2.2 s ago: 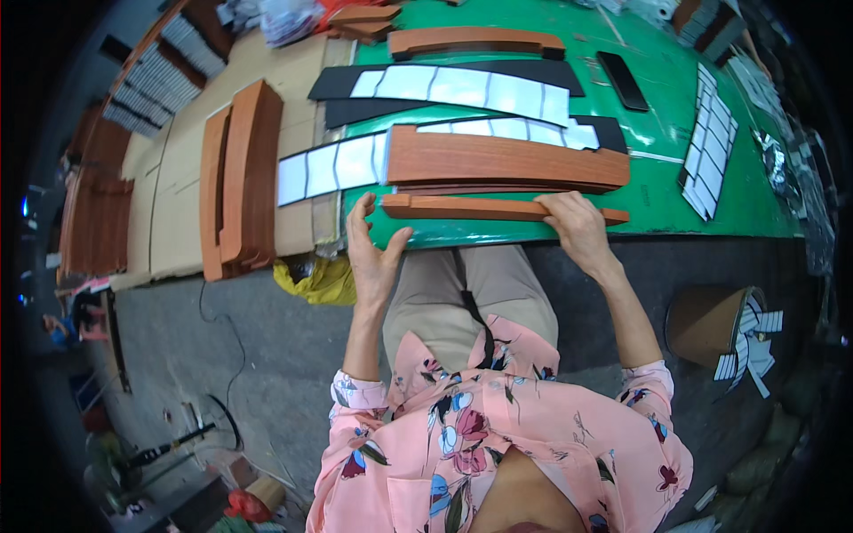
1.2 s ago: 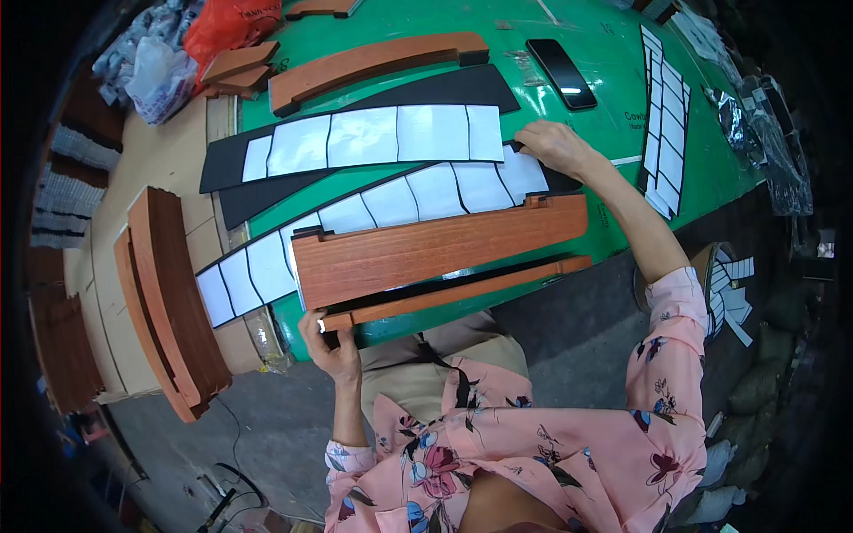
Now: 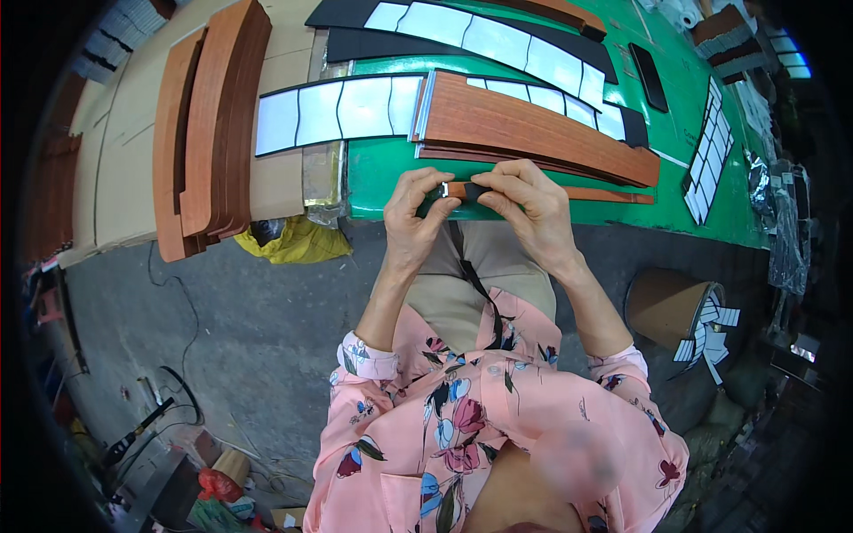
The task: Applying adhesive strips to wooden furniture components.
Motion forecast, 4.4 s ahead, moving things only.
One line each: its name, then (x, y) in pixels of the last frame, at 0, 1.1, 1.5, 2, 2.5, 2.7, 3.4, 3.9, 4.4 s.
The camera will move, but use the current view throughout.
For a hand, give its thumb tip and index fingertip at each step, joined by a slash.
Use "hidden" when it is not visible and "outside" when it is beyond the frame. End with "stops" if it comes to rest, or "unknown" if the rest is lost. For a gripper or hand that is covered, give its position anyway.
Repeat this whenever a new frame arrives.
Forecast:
single curved wooden piece: (570, 193) (569, 194) (568, 195) (562, 192) (537, 195) (551, 197) (543, 225) (542, 209) (532, 197)
black adhesive strip: (472, 192) (457, 190) (456, 191) (466, 187) (470, 185) (469, 182) (478, 203) (472, 185) (464, 173)
shorter black sheet of white-backed adhesive strips: (480, 36) (480, 36) (480, 36) (480, 36) (480, 36) (480, 36) (471, 46) (474, 43) (462, 41)
left hand: (456, 199)/(446, 175) (459, 199)/(449, 177) (459, 201)/(450, 178) (452, 196)/(456, 181) (449, 199)/(459, 182) (451, 196)/(461, 182) (466, 217)/(474, 203) (458, 202)/(459, 172) (449, 188)/(445, 160)
right hand: (480, 203)/(479, 182) (470, 201)/(465, 180) (469, 202)/(465, 180) (494, 209)/(482, 184) (508, 156)/(488, 135) (460, 39)/(450, 30) (410, 12)/(409, 10) (413, 1)/(417, 6) (401, 11)/(401, 10)

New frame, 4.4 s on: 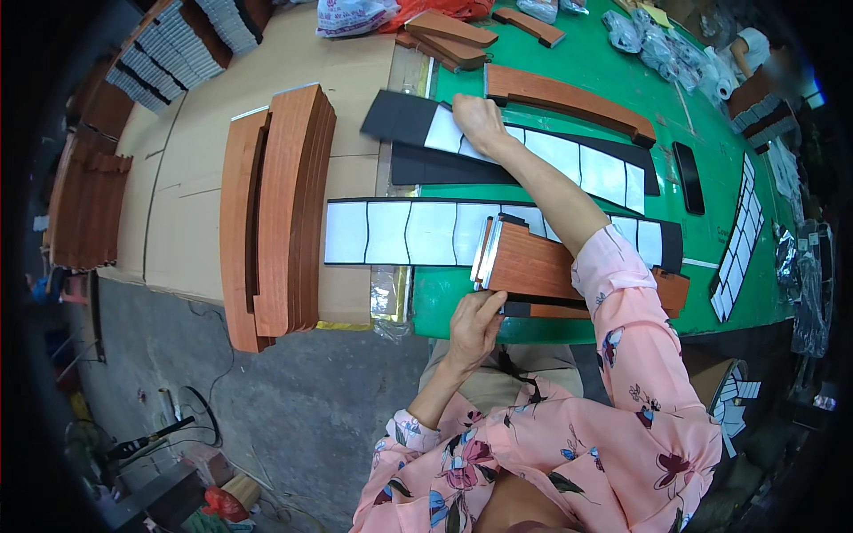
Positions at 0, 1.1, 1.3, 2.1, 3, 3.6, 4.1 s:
single curved wooden piece: (570, 312) (574, 308) (574, 308) (532, 299) (512, 302) stops
black adhesive strip: (516, 309) (510, 311) (510, 311) (455, 315) (439, 306) stops
black adhesive strip: hidden (574, 146) (696, 250) (645, 323) (619, 322) stops
left hand: (500, 315)/(500, 295) (409, 219)/(404, 193) (480, 317)/(493, 300) (524, 334)/(532, 316) (607, 327)/(608, 316) stops
right hand: (461, 112)/(460, 110) (586, 146)/(568, 146) (700, 254)/(683, 240) (651, 327)/(639, 316) (625, 329)/(631, 318) stops

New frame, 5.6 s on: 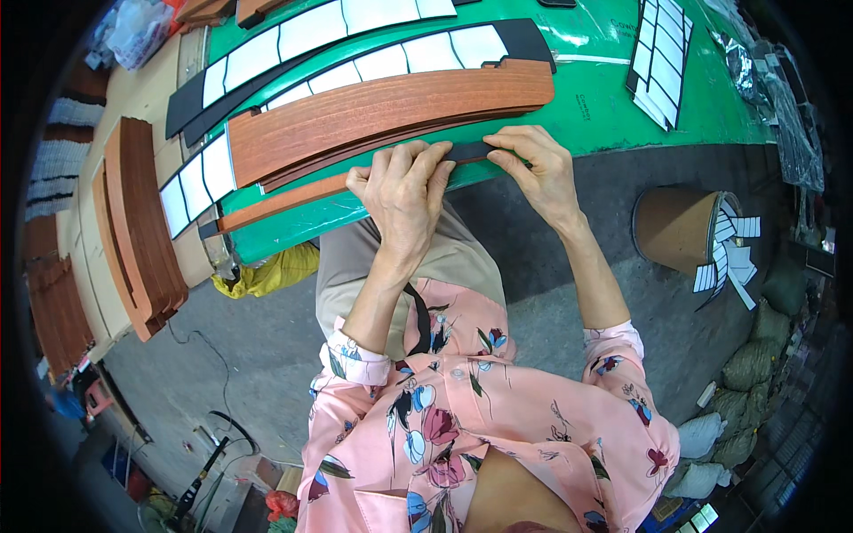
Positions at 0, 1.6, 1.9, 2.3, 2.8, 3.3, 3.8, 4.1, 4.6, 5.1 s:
single curved wooden piece: (340, 183) (357, 193) (375, 112) (387, 119) (419, 182) (388, 185) (380, 186) stops
stack of curved wooden pieces: (389, 115) (389, 115) (389, 115) (388, 129) (406, 155) (373, 154) (368, 153) stops
black adhesive strip: (468, 152) (504, 139) hidden hidden hidden hidden hidden hidden hidden hidden
left hand: (449, 165)/(445, 148) (237, 235)/(221, 224) (227, 155)/(213, 144) (239, 138)/(254, 146) (279, 227)/(226, 154) (281, 248)/(207, 183) (209, 231)/(226, 177) (204, 235)/(224, 182) (217, 219)/(241, 178) (244, 203)/(253, 175)
right hand: (491, 157)/(491, 141) (530, 143)/(534, 122) (566, 76)/(566, 63) (552, 65)/(534, 83) (578, 143)/(551, 98) (524, 166)/(514, 79) (566, 95)/(518, 63) (469, 101)/(490, 41) (449, 89)/(474, 39) (216, 226)/(212, 156)

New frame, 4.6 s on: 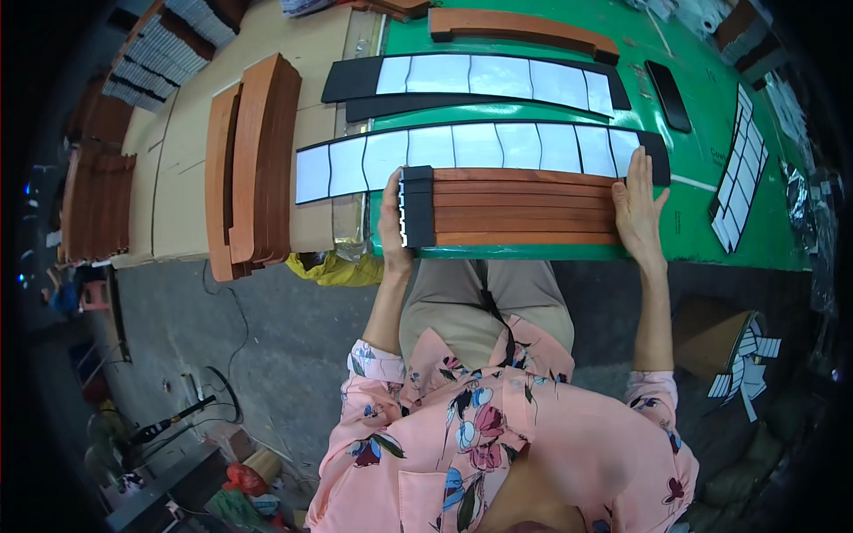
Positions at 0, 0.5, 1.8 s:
single curved wooden piece: (526, 239) (526, 239) (549, 262)
stack of curved wooden pieces: (522, 207) (522, 207) (547, 238)
left hand: (361, 203)/(390, 175) (398, 201)/(406, 178) (413, 280)/(422, 205)
right hand: (604, 181)/(629, 147) (372, 210)/(392, 146) (644, 262)/(636, 204)

